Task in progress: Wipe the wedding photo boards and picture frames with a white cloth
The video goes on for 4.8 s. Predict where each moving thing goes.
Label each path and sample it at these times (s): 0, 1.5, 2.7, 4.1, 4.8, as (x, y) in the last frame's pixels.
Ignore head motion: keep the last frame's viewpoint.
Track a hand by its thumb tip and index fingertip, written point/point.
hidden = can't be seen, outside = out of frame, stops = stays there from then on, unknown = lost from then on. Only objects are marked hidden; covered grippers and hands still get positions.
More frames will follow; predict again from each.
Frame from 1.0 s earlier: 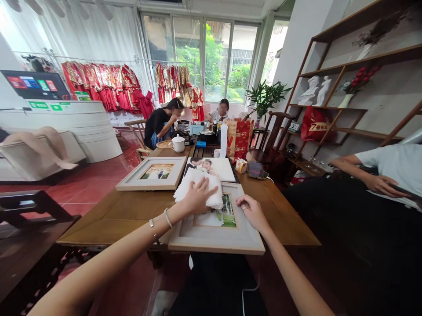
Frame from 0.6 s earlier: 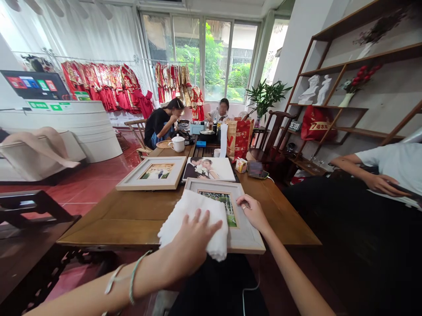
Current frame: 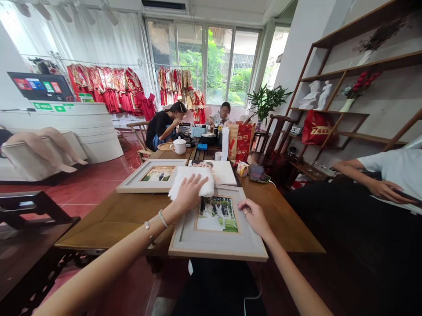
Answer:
white cloth: (192, 183) (203, 189) (216, 189) (197, 216) (190, 198)
left hand: (194, 195)/(207, 178) (210, 206)/(220, 188) (223, 196)/(232, 187) (204, 229)/(217, 213) (196, 216)/(209, 201)

